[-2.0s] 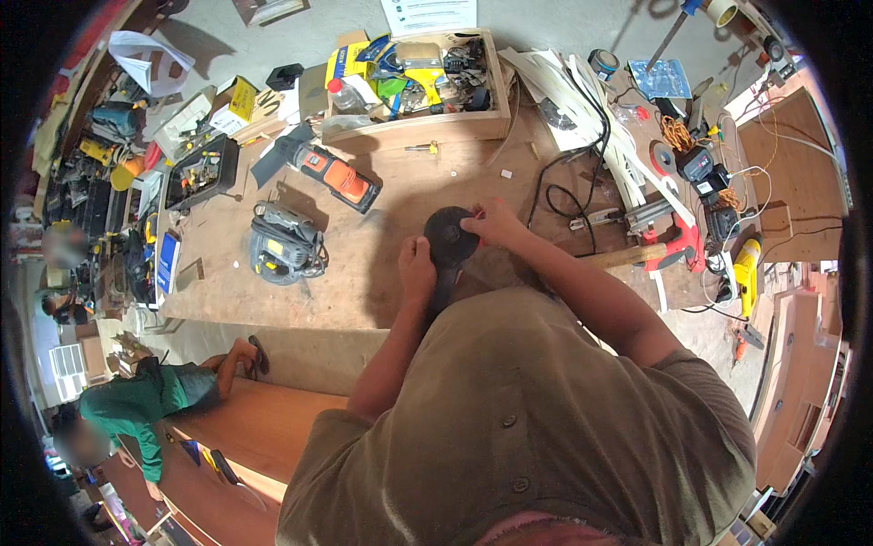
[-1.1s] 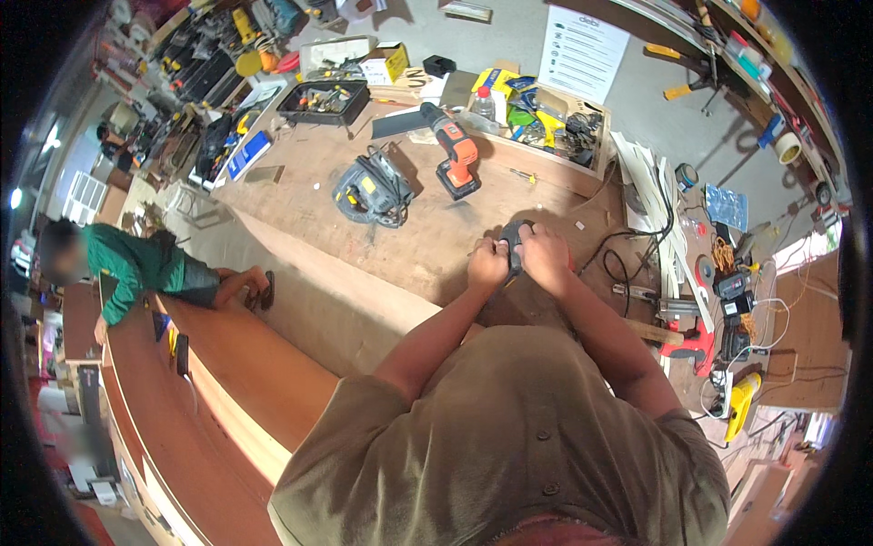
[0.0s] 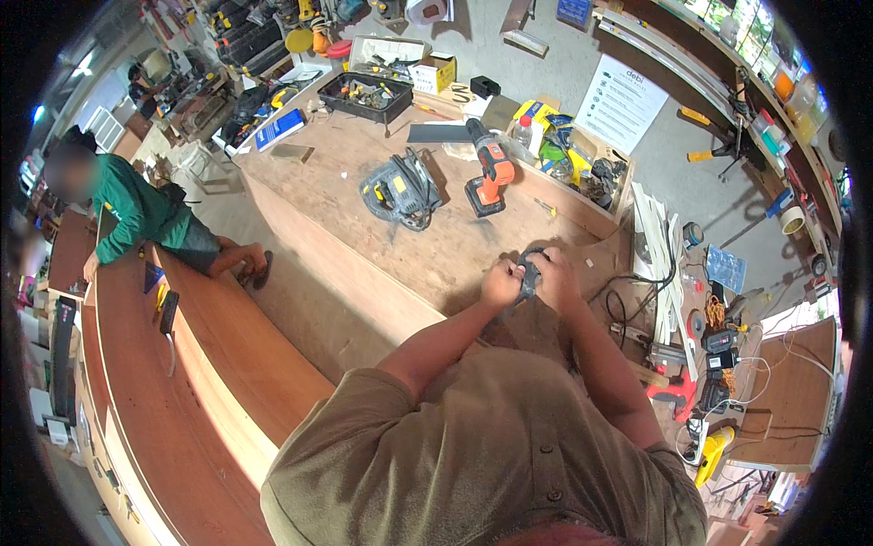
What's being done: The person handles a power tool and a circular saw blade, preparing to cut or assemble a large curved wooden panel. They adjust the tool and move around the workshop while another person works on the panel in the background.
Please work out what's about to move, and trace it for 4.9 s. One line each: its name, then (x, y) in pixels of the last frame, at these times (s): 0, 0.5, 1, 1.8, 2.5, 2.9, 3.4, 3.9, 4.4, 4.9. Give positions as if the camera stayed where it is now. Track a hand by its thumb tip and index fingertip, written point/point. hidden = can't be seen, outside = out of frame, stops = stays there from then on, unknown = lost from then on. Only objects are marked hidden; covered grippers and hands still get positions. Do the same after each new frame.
grey corded angle grinder: (527, 284) (518, 293) (513, 293) (505, 298) (500, 298) (507, 293) (511, 293) stops
black circular cutting disc: (535, 261) (533, 260) (533, 262) (532, 259) (482, 248) stops
small dark lock nut: hidden hidden hidden (549, 264) hidden hidden (558, 304) (558, 304) (564, 284) (540, 260)
left hand: (522, 268)/(515, 273) (520, 265)/(516, 273) (519, 257)/(518, 268) (525, 255)/(524, 260) (476, 253)/(479, 261) (511, 309)/(501, 271) (512, 310)/(502, 274) (514, 309)/(500, 278) (513, 308)/(499, 282) (513, 309)/(500, 289)
right hand: (531, 275)/(536, 258) (537, 276)/(531, 263) (535, 272)/(536, 259) (545, 264)/(547, 247) (541, 274)/(538, 259) (535, 276)/(549, 263) (543, 275)/(549, 270) (569, 320)/(575, 309) (561, 299)/(567, 289) (543, 274)/(544, 261)

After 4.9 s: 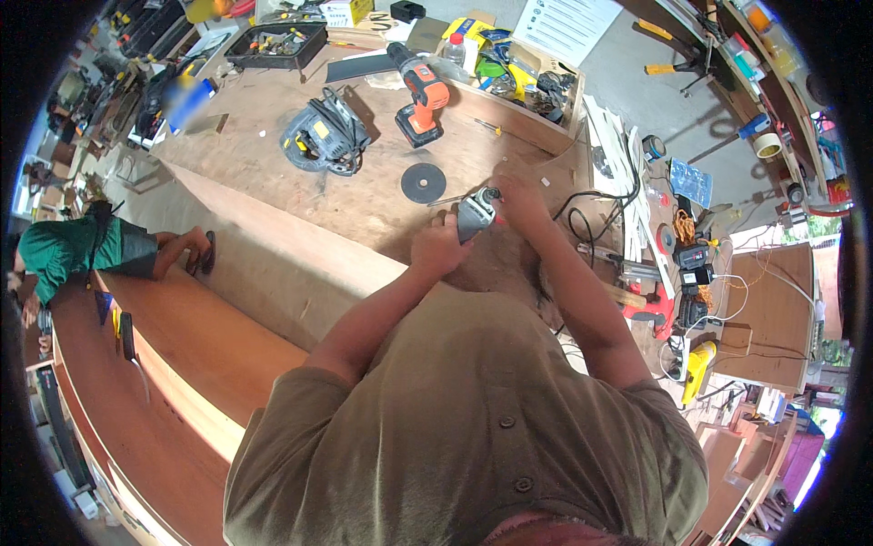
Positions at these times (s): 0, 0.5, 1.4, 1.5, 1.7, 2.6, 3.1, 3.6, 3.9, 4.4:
grey corded angle grinder: (467, 221) (474, 217) (470, 216) (471, 217) (474, 217) (469, 221) (475, 217) (486, 202) stops
left hand: (468, 243)/(450, 223) (475, 240)/(454, 219) (473, 238)/(452, 212) (473, 238)/(452, 211) (474, 242)/(453, 214) (467, 243)/(450, 219) (473, 244)/(453, 216) (491, 214)/(484, 182) (496, 212)/(491, 178) (495, 211)/(492, 190)
right hand: (496, 200)/(494, 186) (499, 202)/(511, 189) (494, 197)/(502, 181) (495, 198)/(500, 183) (513, 192)/(509, 183) (506, 198)/(508, 193) (502, 197)/(499, 187) (497, 188)/(498, 181) (505, 192)/(503, 183) (491, 195)/(506, 190)

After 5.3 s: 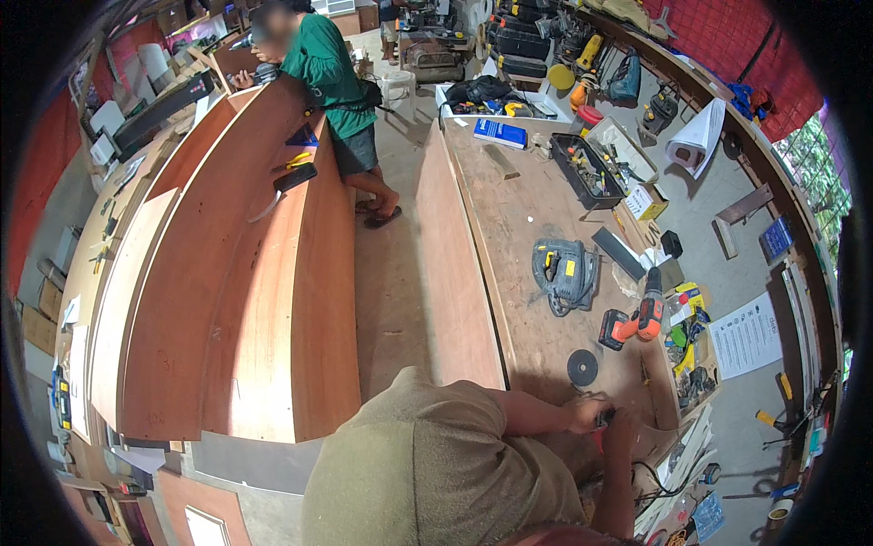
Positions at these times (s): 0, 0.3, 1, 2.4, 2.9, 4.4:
grey corded angle grinder: (602, 416) (603, 418) (573, 411) (507, 331) (495, 315) (585, 468)
left hand: (601, 425)/(613, 409) (597, 425)/(611, 409) (556, 425)/(564, 400) (508, 346)/(521, 304) (501, 320)/(499, 290) (567, 475)/(611, 451)
right hand: (616, 419)/(619, 417) (613, 421)/(616, 417) (552, 477)/(558, 475) (596, 507)/(607, 504) (575, 499)/(583, 491) outside/(600, 544)

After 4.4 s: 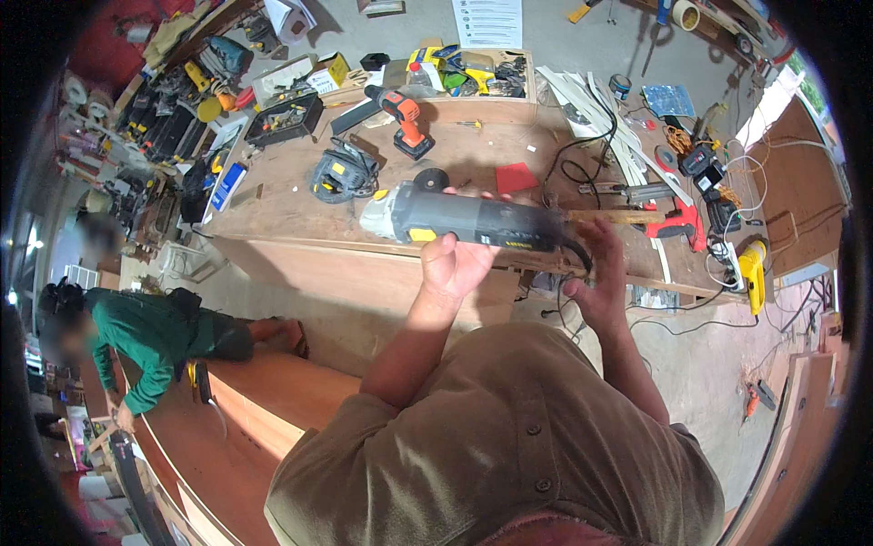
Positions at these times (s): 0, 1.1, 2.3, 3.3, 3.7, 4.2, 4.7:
grey corded angle grinder: (457, 218) (513, 183) (429, 226) (434, 224) (434, 224) (442, 235) (440, 231)
left hand: (451, 241)/(455, 187) (499, 212)/(478, 182) (379, 222)/(387, 222) (382, 223)/(393, 224) (384, 210)/(383, 205) (368, 240)/(364, 235) (441, 255)/(421, 209)
right hand: (564, 290)/(594, 220) (518, 209)/(499, 147) (420, 221)/(433, 221) (455, 210)/(449, 208) (442, 217)/(431, 213) (446, 215)/(433, 210) (445, 212)/(435, 204)

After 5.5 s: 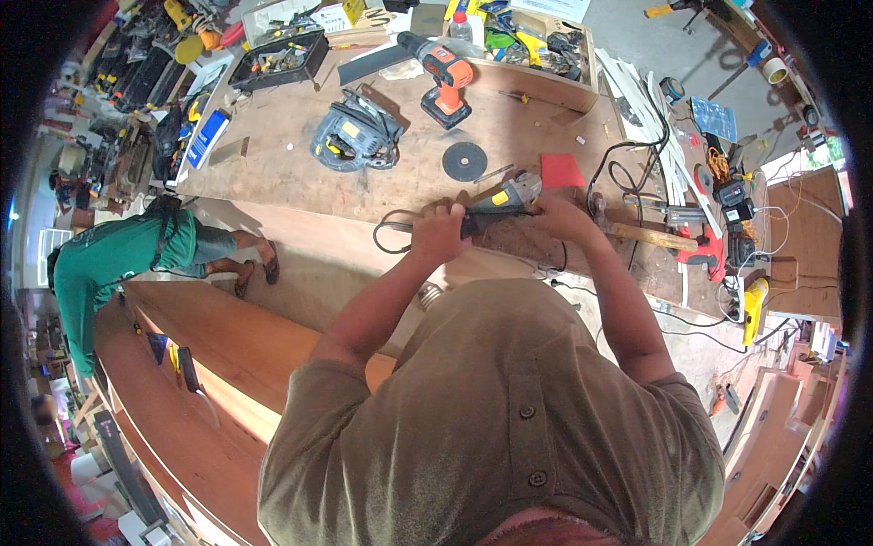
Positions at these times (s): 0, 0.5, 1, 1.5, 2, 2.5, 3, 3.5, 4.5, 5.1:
grey corded angle grinder: (484, 209) (491, 212) (504, 210) (530, 204) (535, 201) (537, 213) (544, 217) (531, 230) (537, 200) (522, 223)
left hand: (467, 241)/(454, 213) (483, 245)/(462, 223) (508, 252)/(481, 229) (550, 271)/(546, 239) (526, 257)/(531, 223) (527, 206)/(542, 197) (532, 206)/(544, 196) (507, 238)/(517, 210) (520, 219)/(515, 188) (500, 237)/(506, 206)
right hand: (532, 219)/(537, 213) (513, 221)/(508, 220) (514, 216)/(519, 219) (527, 223)/(553, 212) (537, 224)/(556, 207) (537, 241)/(559, 213) (540, 253)/(575, 225) (555, 229)/(554, 231) (567, 256)/(586, 218) (564, 235)/(557, 217)

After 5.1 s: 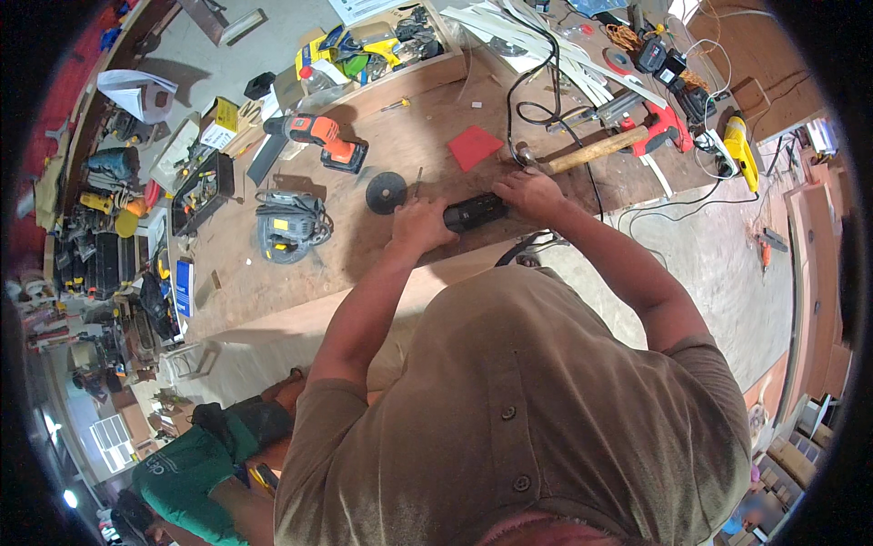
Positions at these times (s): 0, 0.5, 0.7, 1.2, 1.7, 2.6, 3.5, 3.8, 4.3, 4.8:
grey corded angle grinder: (467, 214) (464, 216) (440, 224) (446, 221) (426, 212) (442, 225) (433, 232) (440, 235) (433, 228) (430, 229)
left hand: (453, 239)/(443, 208) (456, 240)/(440, 206) (492, 228)/(479, 183) (492, 227)/(479, 197) (476, 207)/(455, 176) (491, 226)/(486, 192) (475, 242)/(475, 211) (487, 249)/(490, 220) (480, 220)/(468, 198) (470, 243)/(472, 203)
right hand: (511, 201)/(495, 189) (500, 210)/(486, 192) (502, 210)/(489, 193) (528, 225)/(528, 214) (528, 235)/(531, 224) (485, 190)/(493, 189) (502, 207)/(496, 198) (501, 180)/(503, 171) (495, 243)/(494, 240) (493, 235)/(491, 237)

